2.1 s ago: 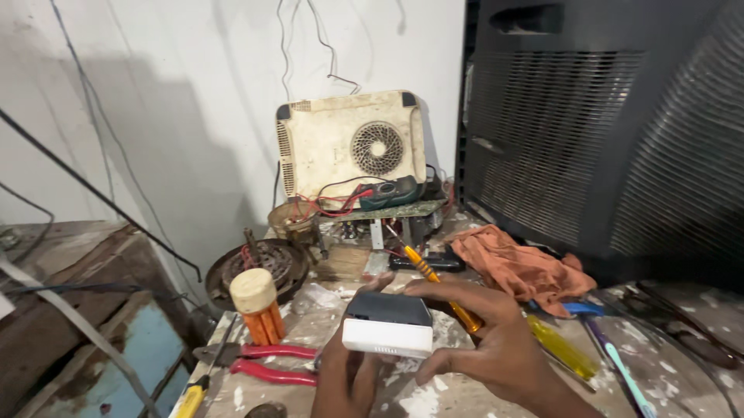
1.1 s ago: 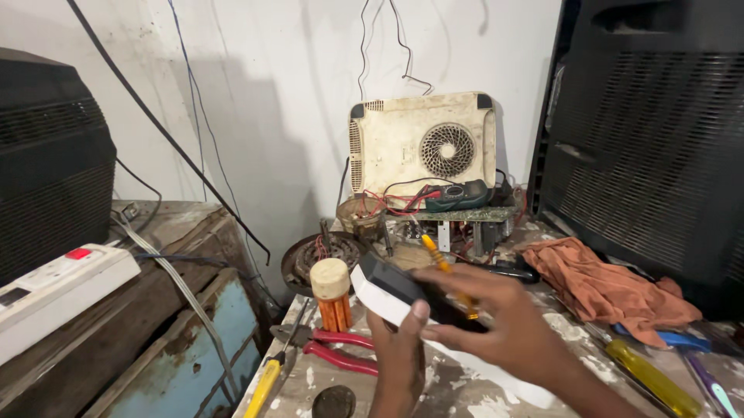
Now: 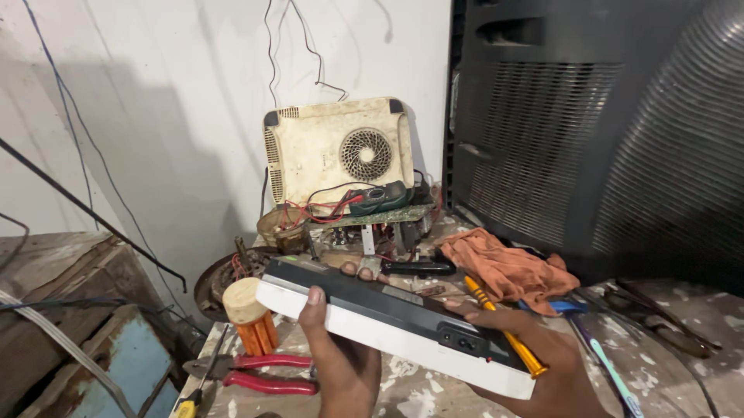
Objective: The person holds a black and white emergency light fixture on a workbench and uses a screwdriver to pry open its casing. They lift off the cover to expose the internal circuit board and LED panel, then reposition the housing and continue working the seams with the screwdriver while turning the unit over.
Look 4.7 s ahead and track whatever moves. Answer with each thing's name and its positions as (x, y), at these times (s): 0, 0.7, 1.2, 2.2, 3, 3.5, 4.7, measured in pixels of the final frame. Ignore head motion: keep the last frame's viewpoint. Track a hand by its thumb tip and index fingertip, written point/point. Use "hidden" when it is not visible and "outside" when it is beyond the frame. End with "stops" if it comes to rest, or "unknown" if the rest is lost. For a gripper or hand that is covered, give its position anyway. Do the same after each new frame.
black and white emergency light: (395, 325) (402, 331) (394, 338) (384, 344) (500, 322) (549, 343) (563, 362)
small orange screwdriver: (502, 323) (523, 342) (538, 344) (563, 345) (654, 262) (679, 283) (712, 297)
left hand: (315, 293)/(350, 272) (306, 298)/(350, 274) (286, 300)/(341, 279) (277, 308)/(329, 282) (408, 319)/(415, 286) (309, 362)/(382, 292) (341, 346)/(408, 324)
right hand: (470, 378)/(474, 313) (488, 385)/(494, 332) (479, 385)/(501, 325) (523, 363)/(514, 333) (604, 281)/(697, 284) (636, 296)/(732, 309) (625, 307)/(673, 316)

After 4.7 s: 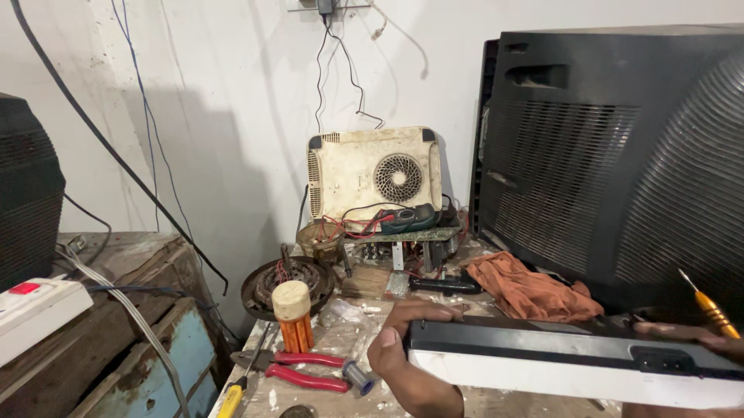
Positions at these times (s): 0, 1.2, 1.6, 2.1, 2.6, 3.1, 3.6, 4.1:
black and white emergency light: (575, 360) (551, 337) (567, 372) (588, 384) (482, 354) (473, 327) (427, 278) (469, 268)
small orange screwdriver: (715, 316) (648, 306) (517, 313) (503, 310) (553, 331) (564, 321) (514, 326) (503, 227)
left hand: (389, 328)/(443, 318) (411, 323)/(448, 301) (502, 381)/(532, 319) (539, 382)/(540, 327) (372, 337)/(438, 313) (356, 321)/(412, 291) (345, 253)/(375, 242) (429, 243)/(448, 268)
right hand: (637, 323)/(679, 331) (615, 309)/(628, 316) (556, 326)/(553, 330) (496, 318)/(513, 317) (534, 318)/(570, 327) (605, 341)/(571, 332) (503, 303)/(490, 308) (477, 239)/(479, 244)

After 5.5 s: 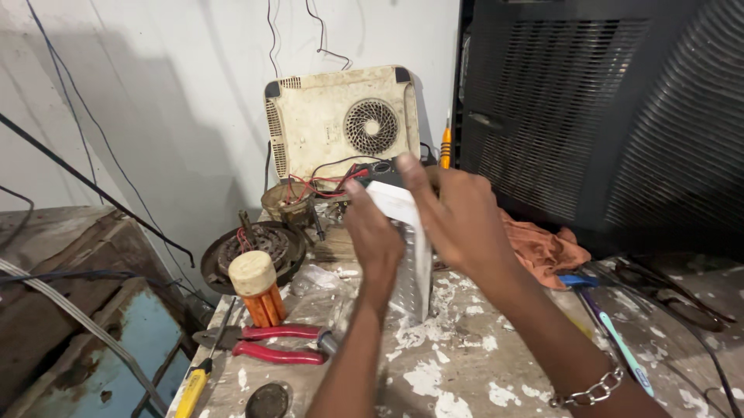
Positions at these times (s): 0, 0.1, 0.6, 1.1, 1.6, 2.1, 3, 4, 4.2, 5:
black and white emergency light: (409, 244) (424, 279) (464, 265) (486, 274) (476, 273) (505, 274) (493, 291) (421, 309) (424, 307) (430, 308)
small orange screwdriver: (445, 153) (436, 147) (523, 160) (543, 174) (534, 172) (587, 185) (645, 226) (468, 255) (460, 258) (459, 274)
left hand: (352, 182)/(403, 207) (379, 184)/(422, 226) (519, 277)/(466, 245) (523, 272)/(479, 259) (521, 275)/(474, 261) (454, 326)/(422, 281) (323, 263)/(382, 273) (346, 276)/(361, 297) (388, 279)/(373, 288) (418, 300)/(402, 302)
right hand: (406, 161)/(433, 215) (384, 163)/(432, 191) (551, 175)/(501, 201) (579, 202)/(526, 220) (568, 208)/(519, 219) (650, 218)/(569, 229) (619, 283)/(632, 265) (455, 288)/(469, 280) (449, 283)/(459, 279) (467, 308)/(450, 284)

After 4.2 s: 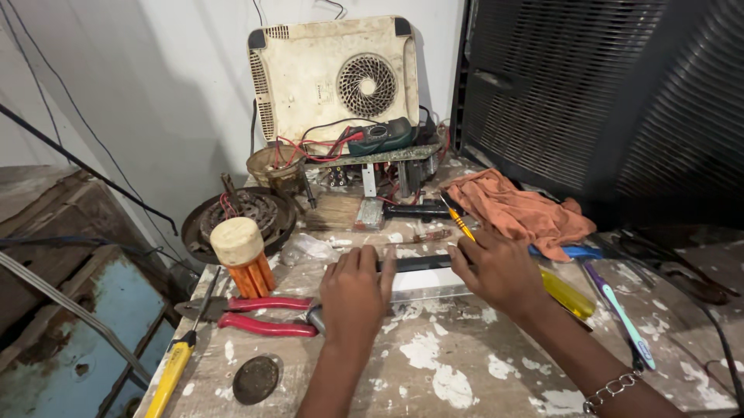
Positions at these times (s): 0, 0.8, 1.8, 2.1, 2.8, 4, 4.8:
black and white emergency light: (424, 279) (431, 280) (431, 283) (428, 283) (428, 283) (434, 301) (431, 305)
small orange screwdriver: (464, 228) (463, 245) (463, 284) (460, 286) (461, 285) (470, 291) (442, 251)
left hand: (386, 249)/(369, 259) (418, 272)/(401, 273) (418, 269)/(402, 272) (418, 269)/(397, 276) (419, 269)/(397, 278) (417, 269)/(394, 282) (421, 284)/(395, 287)
right hand: (451, 255)/(462, 250) (470, 281)/(453, 255) (505, 311)/(470, 285) (503, 312)/(469, 286) (502, 308)/(468, 282) (486, 319)/(464, 298) (433, 315)/(441, 273)

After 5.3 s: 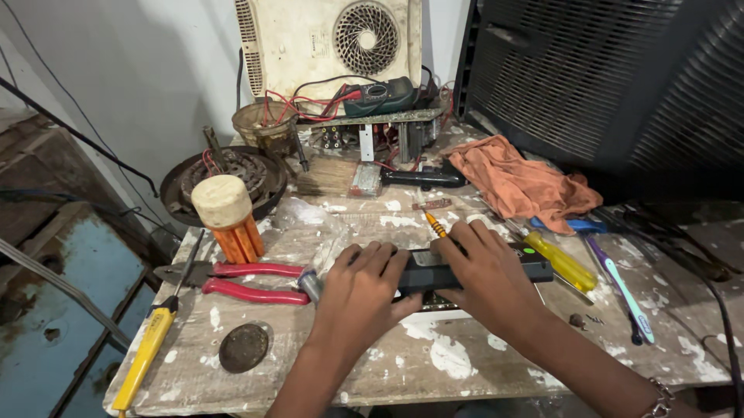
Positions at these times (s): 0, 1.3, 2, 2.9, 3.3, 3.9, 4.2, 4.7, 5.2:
black and white emergency light: (432, 276) (440, 292) (425, 295) (427, 296) (434, 301) stops
small orange screwdriver: (438, 229) (463, 258) (476, 260) (485, 266) stops
left hand: (415, 301)/(400, 253) (411, 314)/(413, 269) (390, 326)/(410, 272) (374, 321)/(406, 265) (378, 300)/(409, 264) (376, 324)/(408, 271) (378, 322)/(410, 270) (379, 325)/(413, 271) (385, 330)/(412, 269)
right hand: (443, 296)/(438, 251) (483, 338)/(437, 252) (486, 346)/(450, 254) (504, 346)/(471, 271) (510, 341)/(478, 276) (512, 350)/(481, 274) (507, 338)/(481, 272) (508, 335)/(481, 269) (511, 352)/(479, 275)

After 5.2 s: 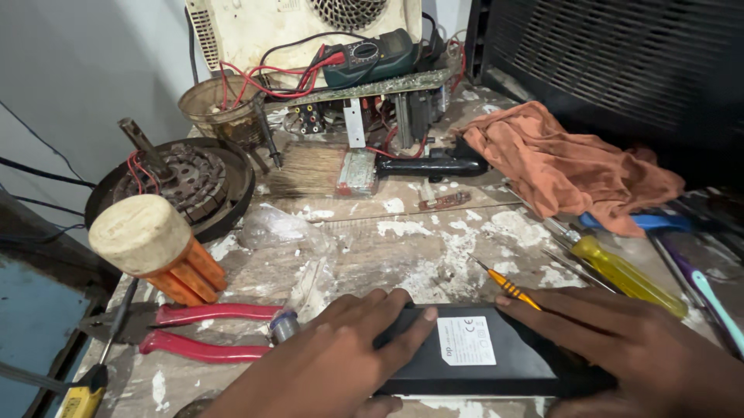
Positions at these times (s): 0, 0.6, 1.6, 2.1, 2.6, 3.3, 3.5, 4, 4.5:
black and white emergency light: (456, 352) (481, 353) (486, 350) (489, 347) (478, 348) (487, 358) (494, 358) stops
small orange screwdriver: (525, 300) (585, 304) (635, 308) (610, 297) (601, 296) (617, 306) (620, 302) (618, 289) (620, 288)
left hand: (390, 407)/(423, 314) (397, 412)/(424, 314) (386, 396)/(407, 310) (395, 409)/(422, 309) (380, 390)/(411, 305) (354, 355)/(395, 312) (356, 348)/(396, 313) (365, 339)/(397, 309) (365, 352)/(393, 317)
right hand: outside/(515, 304) outside/(555, 303) outside/(586, 301) (638, 402)/(584, 294) (631, 391)/(562, 297) (572, 346)/(579, 359) (573, 349)/(578, 359) (572, 350)/(576, 355) (574, 352)/(574, 352)

